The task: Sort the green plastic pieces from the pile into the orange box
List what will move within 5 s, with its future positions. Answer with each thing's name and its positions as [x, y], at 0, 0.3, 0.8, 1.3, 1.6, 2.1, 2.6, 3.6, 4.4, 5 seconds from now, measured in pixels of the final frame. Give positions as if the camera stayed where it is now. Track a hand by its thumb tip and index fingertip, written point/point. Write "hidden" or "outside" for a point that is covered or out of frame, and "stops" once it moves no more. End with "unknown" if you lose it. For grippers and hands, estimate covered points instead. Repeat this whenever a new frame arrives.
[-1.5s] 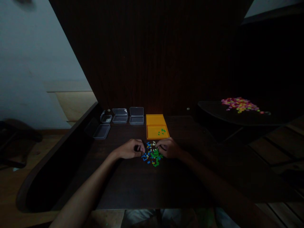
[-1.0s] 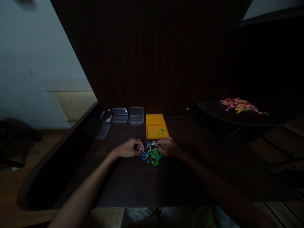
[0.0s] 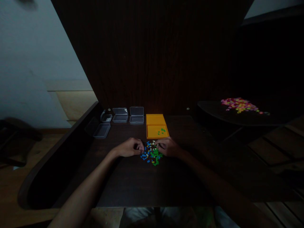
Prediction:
small green plastic piece: hidden hidden hidden hidden [157, 140] [165, 131] [166, 131] hidden hidden hidden
small green plastic piece: hidden hidden hidden hidden hidden hidden [144, 141] [149, 142] [158, 131] [156, 129]
left hand: [142, 153]/[143, 153] [139, 154]/[143, 154] [139, 155]/[143, 155] [141, 156]/[144, 155] [142, 156]/[144, 155] [142, 154]/[143, 154] [144, 142]/[144, 143] [150, 144]/[150, 145] [148, 146]/[151, 146] [152, 157]/[156, 156]
right hand: [158, 147]/[154, 147] [157, 147]/[155, 147] [157, 148]/[155, 147] [156, 147]/[155, 147] [158, 141]/[156, 141] [166, 134]/[165, 135] [167, 131]/[166, 133] [152, 147]/[150, 143] [159, 132]/[158, 132] [157, 129]/[155, 130]

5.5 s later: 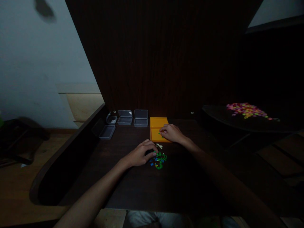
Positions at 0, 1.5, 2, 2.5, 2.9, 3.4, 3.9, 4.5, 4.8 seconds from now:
small green plastic piece: hidden hidden hidden hidden hidden [155, 147] [164, 138] stops
left hand: [157, 154]/[158, 155] [158, 155]/[159, 152] [157, 156]/[159, 155] [156, 157]/[157, 158] [154, 152]/[156, 154] [156, 146]/[155, 150] [156, 155]/[161, 153] [155, 157]/[160, 156] [156, 157]/[157, 158]
right hand: [162, 132]/[159, 132] [163, 134]/[161, 134] [158, 133]/[157, 132] [158, 135]/[156, 134] [160, 145]/[158, 146] [158, 150]/[155, 148] [165, 139]/[163, 138] stops

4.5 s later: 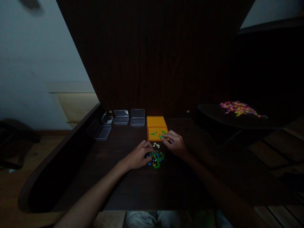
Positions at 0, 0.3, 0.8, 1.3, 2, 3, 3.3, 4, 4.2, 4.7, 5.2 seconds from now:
small green plastic piece: hidden hidden hidden hidden hidden [155, 146] [155, 145] [159, 139] [160, 138] [159, 134] [160, 130]
left hand: [153, 156]/[157, 155] [153, 157]/[155, 158] [153, 158]/[157, 158] [154, 160]/[157, 160] [153, 160]/[156, 160] [153, 147]/[155, 146] [152, 147]/[154, 144] [157, 159]/[156, 162] [157, 159]/[156, 161] [156, 159]/[155, 161] [151, 150]/[154, 151]
right hand: [163, 138]/[161, 138] [162, 137]/[160, 137] [162, 134]/[160, 134] [158, 136]/[157, 136] [160, 139]/[156, 140] [156, 148]/[154, 146] [156, 147]/[155, 146] [160, 140]/[159, 141] [161, 140]/[160, 140] [160, 135]/[159, 136] [162, 130]/[160, 130]

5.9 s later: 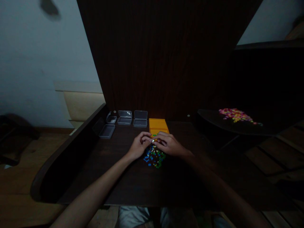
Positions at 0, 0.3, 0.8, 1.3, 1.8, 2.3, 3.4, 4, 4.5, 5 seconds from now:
small green plastic piece: [153, 141] [152, 141] [154, 136] [153, 132] stops
small green plastic piece: hidden hidden hidden hidden hidden hidden [158, 149] [164, 148] [164, 147] [165, 137]
left hand: [154, 140]/[151, 136] [154, 141]/[151, 137] [155, 141]/[153, 138] [153, 144]/[154, 141] [156, 151]/[159, 148] [160, 159]/[161, 160] [159, 149]/[158, 147] [159, 157]/[161, 155] [158, 162]/[160, 162] [159, 159]/[160, 159]
right hand: [155, 143]/[152, 142] [154, 143]/[152, 143] [156, 137]/[154, 138] [154, 132]/[153, 133] [161, 142]/[159, 143] [165, 155]/[162, 155] [160, 152]/[157, 150] [164, 150]/[163, 150] [165, 148]/[164, 148] [166, 138]/[165, 138]

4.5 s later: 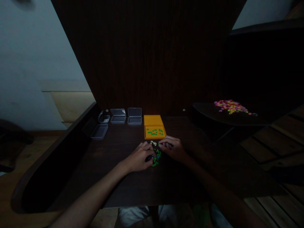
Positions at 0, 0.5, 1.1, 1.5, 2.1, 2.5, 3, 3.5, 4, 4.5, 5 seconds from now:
small green plastic piece: [159, 144] [160, 133] [159, 131] hidden hidden hidden hidden hidden hidden hidden hidden
left hand: [153, 160]/[156, 160] [154, 157]/[155, 157] [154, 157]/[154, 157] [153, 155]/[154, 157] [156, 167]/[155, 163] [154, 162]/[155, 163] [155, 158]/[155, 160] [156, 158]/[156, 160] [156, 162]/[157, 165] [157, 164]/[157, 165] [156, 165]/[157, 167]
right hand: [160, 145]/[159, 145] [161, 134]/[160, 135] [160, 133]/[158, 133] [161, 135]/[160, 137] [161, 156]/[158, 157] [160, 153]/[159, 154] [160, 156]/[158, 155] [160, 156]/[160, 157] [162, 155]/[161, 157] [162, 155]/[161, 156] [161, 155]/[159, 155]

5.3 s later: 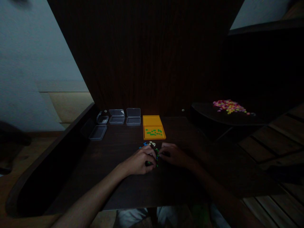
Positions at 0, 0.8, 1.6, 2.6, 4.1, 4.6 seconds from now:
right hand: [160, 155]/[159, 157] [160, 154]/[159, 156] [161, 155]/[160, 156] [162, 156]/[160, 158] [162, 160]/[160, 161] [162, 161]/[161, 160]

